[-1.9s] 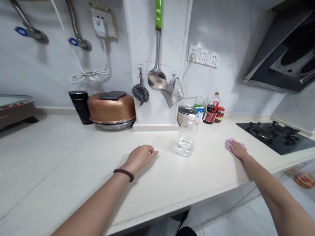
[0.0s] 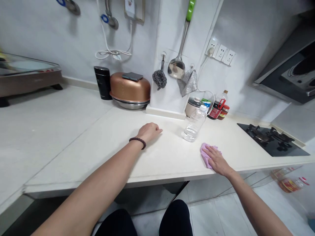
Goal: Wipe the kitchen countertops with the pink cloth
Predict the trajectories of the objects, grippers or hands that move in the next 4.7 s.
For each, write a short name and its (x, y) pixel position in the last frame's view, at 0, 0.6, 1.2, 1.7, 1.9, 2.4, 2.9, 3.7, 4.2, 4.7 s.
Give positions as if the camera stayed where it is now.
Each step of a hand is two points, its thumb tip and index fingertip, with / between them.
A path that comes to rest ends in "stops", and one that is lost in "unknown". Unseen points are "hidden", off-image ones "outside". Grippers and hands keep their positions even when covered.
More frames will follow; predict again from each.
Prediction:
pink cloth: (208, 155) (203, 155) (203, 154) (204, 155) (205, 156) (206, 159) (217, 162) (223, 165) (143, 166) (162, 155)
right hand: (208, 158)/(202, 150) (202, 158)/(197, 150) (203, 159)/(197, 150) (200, 161)/(199, 152) (202, 160)/(200, 153) (202, 161)/(203, 160) (214, 166)/(213, 165) (219, 165)/(221, 166) (134, 171)/(139, 165) (168, 133)/(166, 133)

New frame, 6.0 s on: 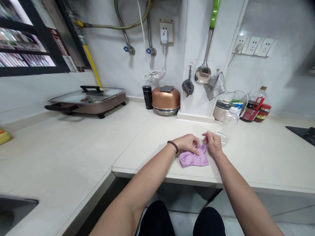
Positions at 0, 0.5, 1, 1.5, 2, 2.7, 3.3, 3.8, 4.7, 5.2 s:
pink cloth: (194, 157) (194, 157) (194, 157) (194, 158) (194, 157) (194, 157) (191, 149) (190, 146) (197, 130) (191, 125)
left hand: (200, 157)/(197, 150) (199, 155)/(197, 150) (200, 156)/(198, 150) (199, 155)/(198, 150) (202, 154)/(201, 148) (197, 163)/(204, 152) (196, 148)/(196, 144) (194, 143)/(194, 141) (203, 138)/(205, 131) (196, 127)/(197, 123)
right hand: (208, 131)/(202, 136) (208, 131)/(202, 136) (208, 131)/(202, 136) (208, 131)/(202, 136) (210, 130)/(203, 135) (211, 130)/(203, 135) (210, 130)/(203, 135) (209, 130)/(202, 136) (204, 132)/(200, 142) (203, 133)/(198, 141)

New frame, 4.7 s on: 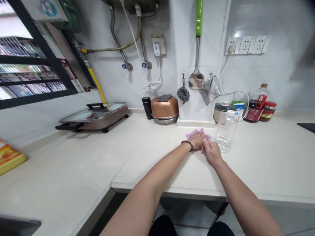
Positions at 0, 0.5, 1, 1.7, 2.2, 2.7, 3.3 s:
pink cloth: (198, 136) (191, 132) (147, 132) (169, 131) (140, 131) (138, 136) (136, 145)
left hand: (205, 145)/(207, 137) (198, 133)/(199, 129) (155, 134)/(157, 127) (175, 131)/(176, 127) (147, 131)/(148, 127) (146, 137)/(147, 132) (144, 144)/(146, 139)

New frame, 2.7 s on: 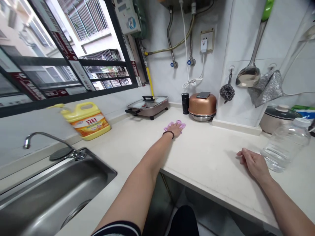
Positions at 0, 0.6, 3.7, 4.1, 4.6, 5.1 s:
pink cloth: (175, 127) (173, 134) (150, 137) (150, 145) (149, 147) (143, 154)
clear plastic water bottle: (287, 145) (287, 145) (287, 145) (287, 145) (287, 145) (257, 139)
left hand: (181, 128)/(182, 124) (180, 135)/(181, 130) (159, 137)/(159, 132) (159, 147)/(161, 140) (158, 151)/(161, 142) (152, 157)/(155, 147)
right hand: (242, 148)/(238, 157) (245, 148)/(239, 156) (244, 151)/(241, 157) (244, 150)/(244, 155) (294, 158)/outside (242, 143)/(257, 125)

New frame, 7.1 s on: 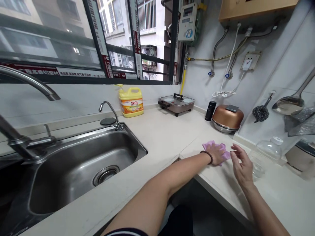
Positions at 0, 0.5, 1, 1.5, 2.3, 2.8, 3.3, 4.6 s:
pink cloth: (217, 151) (203, 129) (181, 126) (158, 122) (175, 125) (152, 118) (139, 124) (153, 125)
left hand: (227, 158)/(225, 150) (209, 133)/(208, 129) unknown
right hand: (235, 154)/(235, 146) (229, 151)/(228, 149) (225, 153)/(225, 150) (221, 152)/(219, 150) (223, 155)/(223, 153) unknown

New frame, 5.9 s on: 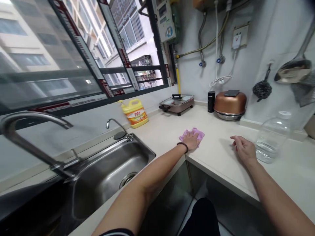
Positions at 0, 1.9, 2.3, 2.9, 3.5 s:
pink cloth: (192, 137) hidden (226, 129) (217, 138) (214, 142)
right hand: (235, 136)/(230, 139) (245, 131)/(239, 126) (246, 131)/(240, 128) (250, 131)/(243, 128) (255, 131)/(247, 131)

